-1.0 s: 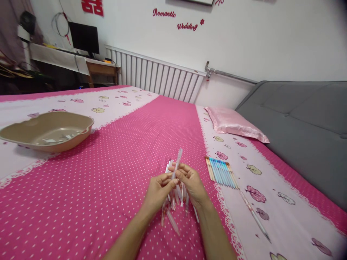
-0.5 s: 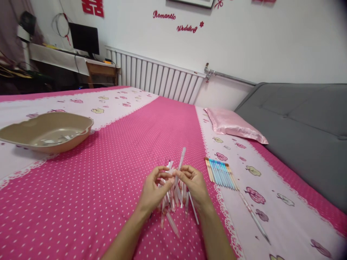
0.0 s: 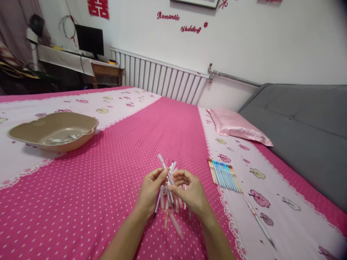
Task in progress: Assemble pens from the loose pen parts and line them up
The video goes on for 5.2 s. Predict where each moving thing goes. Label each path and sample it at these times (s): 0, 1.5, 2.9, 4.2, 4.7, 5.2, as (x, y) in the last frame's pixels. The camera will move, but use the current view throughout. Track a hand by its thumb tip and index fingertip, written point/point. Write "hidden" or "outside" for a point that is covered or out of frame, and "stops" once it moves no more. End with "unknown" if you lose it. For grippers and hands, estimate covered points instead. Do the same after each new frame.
translucent pale pink pen: (166, 170) (259, 207) (261, 207) (258, 216) stops
translucent pink pen front barrel: hidden hidden hidden (190, 175) (169, 171) (159, 176)
left hand: (170, 170)/(170, 173) (169, 168)/(165, 164) unknown
right hand: (168, 186)/(172, 177) (263, 221)/(261, 220) (258, 210)/(258, 209) (193, 179)/(190, 175) (174, 178)/(175, 176) (175, 188)/(175, 184)

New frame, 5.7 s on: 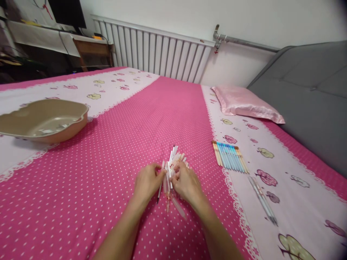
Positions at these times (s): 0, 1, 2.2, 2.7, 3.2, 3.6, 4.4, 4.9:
translucent pink pen front barrel: (163, 167) (163, 166) (183, 175) (183, 169) (182, 168) (176, 172) (159, 159) (159, 158)
white pen refill: hidden (192, 161) (208, 151) (204, 150) (196, 151) (180, 160) (157, 148) (157, 148)
left hand: (164, 170)/(162, 171) (162, 169)/(159, 168) (189, 180)/(189, 187) (185, 176)/(185, 181) (184, 175)/(185, 180) (181, 171)/(185, 170) (162, 157)/(162, 156) (161, 157)/(162, 157)
right hand: (174, 177)/(173, 170) (190, 164)/(193, 154) (204, 153)/(219, 135) (201, 153)/(218, 130) (194, 155)/(207, 131) (185, 159)/(181, 142) (187, 165)/(186, 162) (188, 168)/(183, 166)

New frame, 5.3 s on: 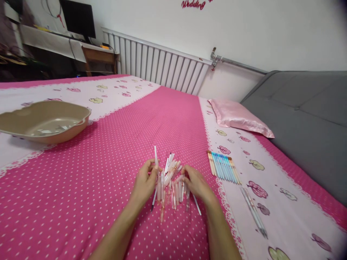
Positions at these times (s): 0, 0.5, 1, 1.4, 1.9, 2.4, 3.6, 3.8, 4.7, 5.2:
pink pen barrel tube: (179, 178) (180, 173) (188, 163) (186, 169) (183, 163) (183, 163) hidden hidden hidden hidden
white pen refill: (197, 204) (197, 204) (197, 204) (197, 204) (186, 201) (188, 198) stops
right hand: (184, 177)/(182, 177) (187, 173)/(184, 174) (194, 166)/(192, 165) (189, 173)/(191, 178) (181, 178)/(185, 174) (191, 174)/(189, 171) (179, 173)/(171, 169) (176, 179)/(169, 177) (183, 170)/(181, 169) (185, 171)/(178, 168)

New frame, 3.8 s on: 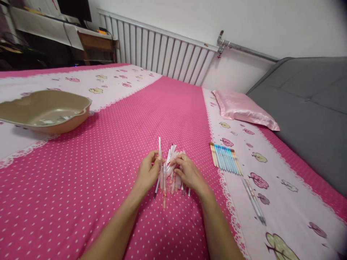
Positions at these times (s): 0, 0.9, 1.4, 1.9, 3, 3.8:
right hand: (177, 169)/(170, 167) (185, 160)/(182, 160) (186, 162)/(180, 158) unknown

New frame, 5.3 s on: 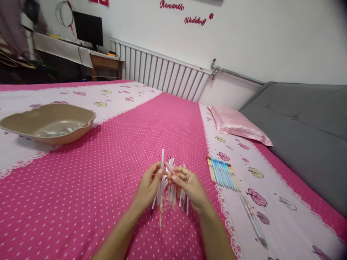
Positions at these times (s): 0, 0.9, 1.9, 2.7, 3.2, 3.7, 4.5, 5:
translucent pink pen front barrel: (162, 168) (172, 178) (174, 177) (173, 184) (176, 182) (175, 179) (176, 182) (176, 182)
white pen refill: (163, 157) (180, 171) (180, 171) hidden hidden hidden hidden hidden
translucent pink pen rear barrel: (171, 170) (202, 158) (191, 161) (187, 164) (188, 164) (186, 161) stops
left hand: (165, 169)/(169, 165) (174, 179)/(179, 174) (174, 179)/(179, 174) (174, 181)/(180, 186) (179, 187)/(179, 187) (178, 182)/(181, 190) stops
right hand: (171, 175)/(171, 171) (195, 161)/(193, 156) (184, 166)/(181, 161) (182, 170)/(180, 161) (178, 173)/(180, 170) (182, 171)/(183, 155) (182, 173)/(181, 159) (182, 172)/(180, 156)

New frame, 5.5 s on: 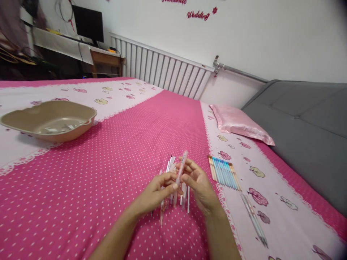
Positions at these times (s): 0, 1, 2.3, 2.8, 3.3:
translucent pink pen front barrel: (177, 182) (177, 181) (171, 176) (177, 180) (169, 180)
translucent pink pen rear barrel: (183, 162) (185, 162) (175, 158) (178, 157) (160, 164)
left hand: (181, 185)/(184, 185) (179, 184)/(186, 188) (173, 181)/(169, 183) (173, 172)/(170, 168) (164, 166)/(162, 168)
right hand: (180, 174)/(181, 160) (181, 174)/(176, 161) (170, 179)/(172, 173) (176, 172)/(176, 172) (166, 187)/(166, 179)

